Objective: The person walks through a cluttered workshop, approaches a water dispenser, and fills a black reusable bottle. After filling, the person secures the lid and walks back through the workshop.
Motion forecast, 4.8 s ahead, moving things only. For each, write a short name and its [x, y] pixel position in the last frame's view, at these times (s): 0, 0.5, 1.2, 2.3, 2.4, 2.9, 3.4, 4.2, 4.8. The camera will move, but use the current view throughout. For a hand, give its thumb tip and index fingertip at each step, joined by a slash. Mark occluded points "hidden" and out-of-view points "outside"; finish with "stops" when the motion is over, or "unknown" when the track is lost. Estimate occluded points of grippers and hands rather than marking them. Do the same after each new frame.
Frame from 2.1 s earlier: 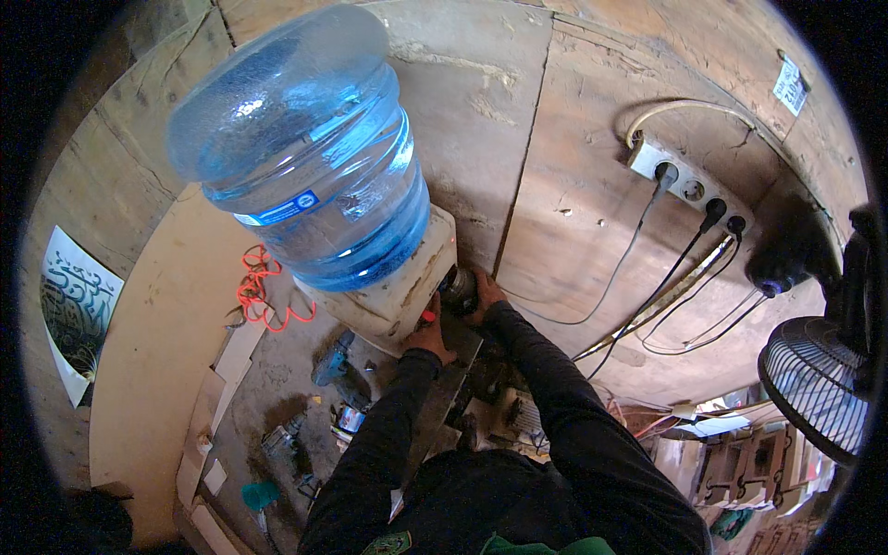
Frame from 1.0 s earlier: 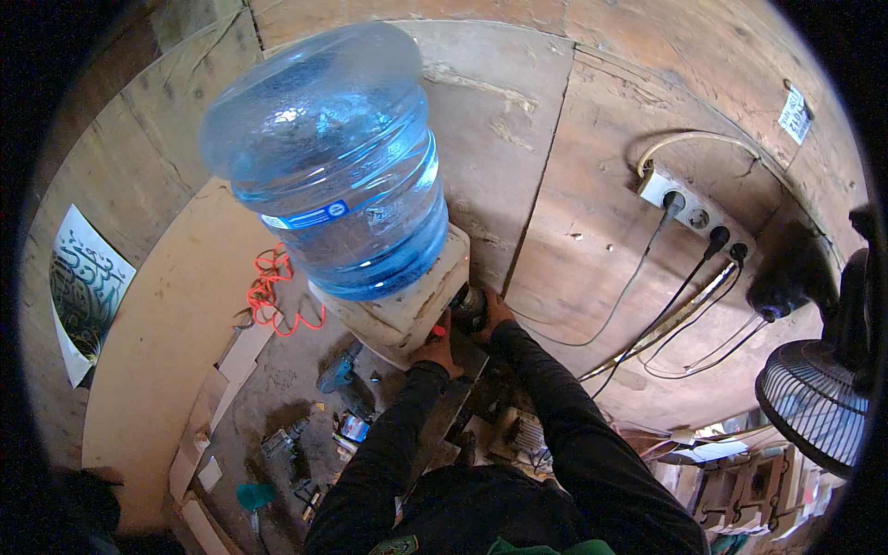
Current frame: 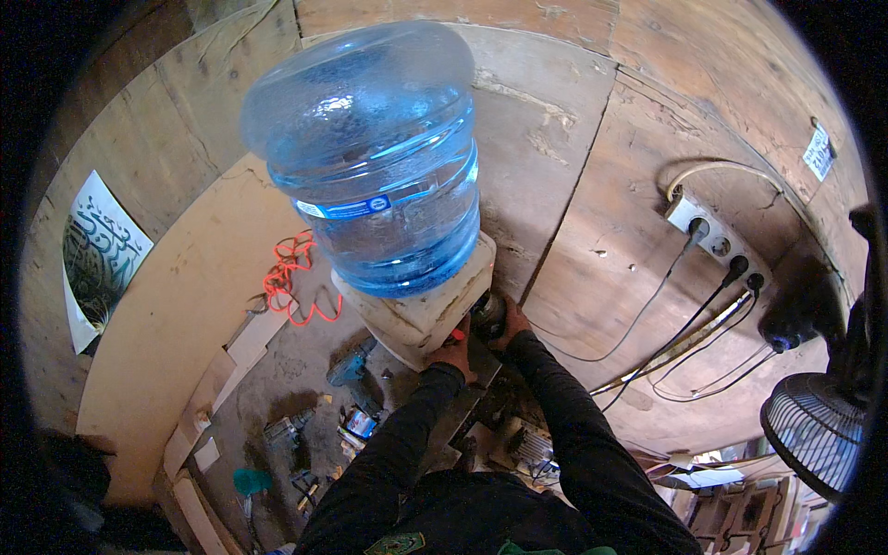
left hand: [471, 373]/[463, 316] [474, 374]/[464, 315] [479, 356]/[470, 314] [496, 327]/[483, 304] [496, 329]/[483, 307] [480, 331]/[468, 309] [481, 369]/[471, 316] [479, 371]/[469, 317] [479, 372]/[478, 318]
right hand: [488, 345]/[504, 291] [488, 346]/[506, 292] [480, 335]/[498, 295] [487, 318]/[486, 306] [485, 317]/[483, 308] [482, 328]/[498, 294] [482, 334]/[503, 291] stops

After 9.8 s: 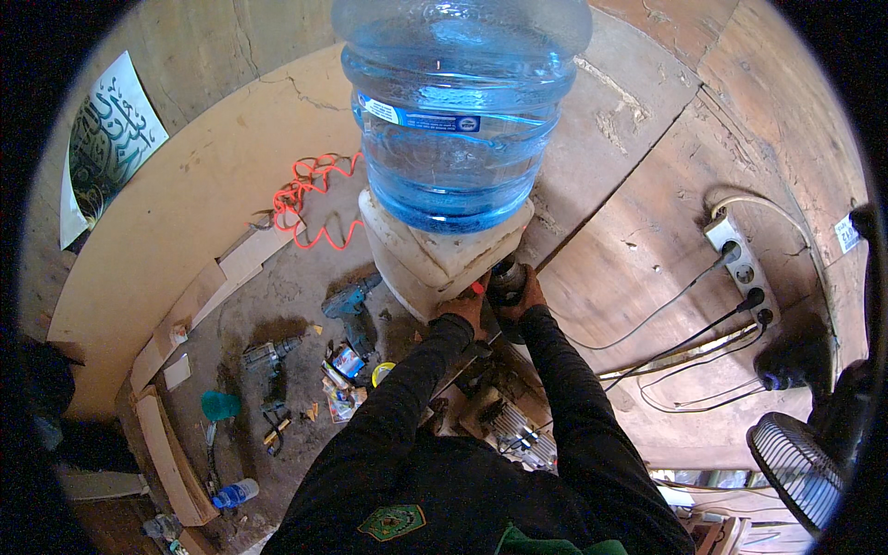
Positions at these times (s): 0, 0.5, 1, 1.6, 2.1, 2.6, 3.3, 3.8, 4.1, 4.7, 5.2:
black reusable bottle: [506, 287] [506, 287] [507, 286] [507, 286] [508, 286] [510, 307] [506, 284] stops
right hand: [495, 304]/[523, 264] [493, 306]/[523, 261] [497, 307]/[526, 263] [495, 304]/[525, 263] [493, 307]/[524, 260] [514, 303]/[516, 283] [497, 304]/[524, 262] [495, 305]/[525, 256] [492, 306]/[517, 254] [497, 311]/[520, 260] [498, 310]/[518, 260]

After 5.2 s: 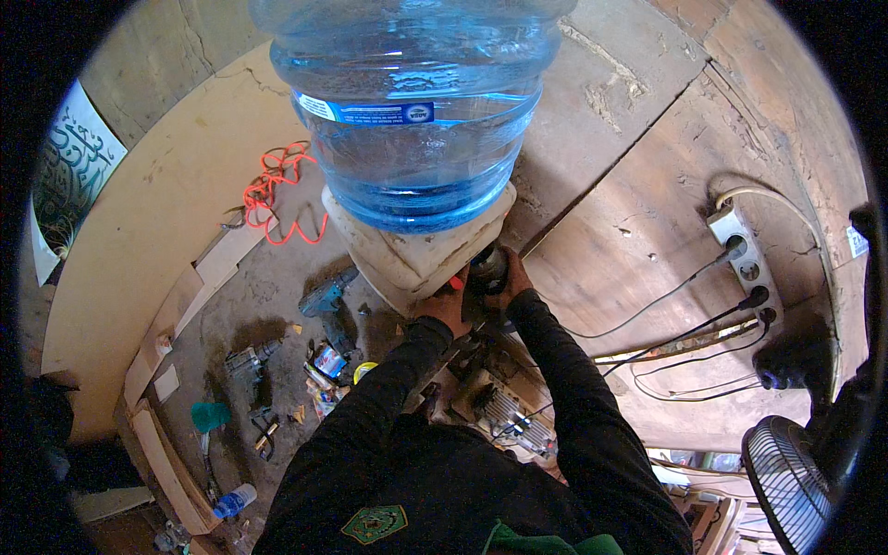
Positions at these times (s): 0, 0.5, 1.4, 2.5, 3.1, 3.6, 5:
left hand: [468, 324]/[456, 280] [467, 327]/[455, 280] [466, 319]/[457, 261] stops

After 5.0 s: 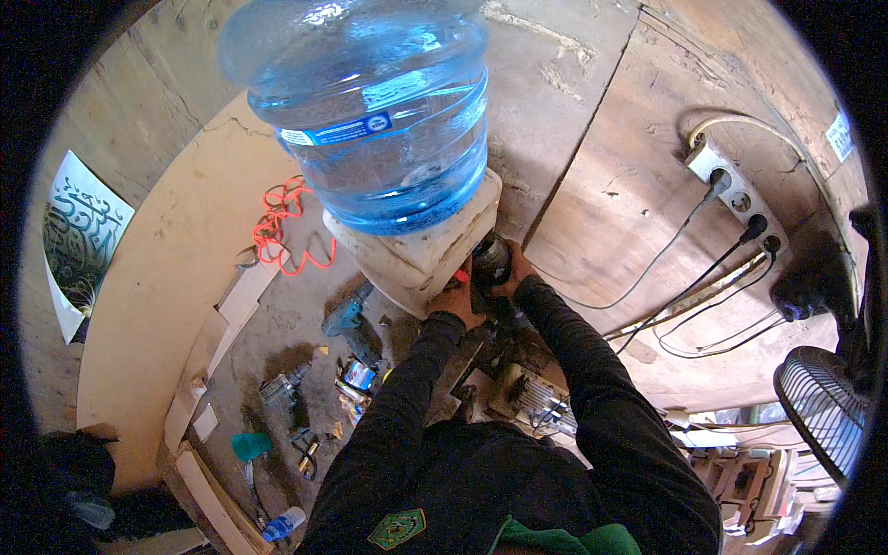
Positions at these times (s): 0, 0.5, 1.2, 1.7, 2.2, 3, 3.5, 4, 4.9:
right hand: [486, 291]/[501, 236] [489, 292]/[504, 235] [490, 293]/[503, 236] [490, 295]/[497, 235] [489, 296]/[499, 235] [491, 295]/[497, 239] [497, 304]/[501, 239] stops

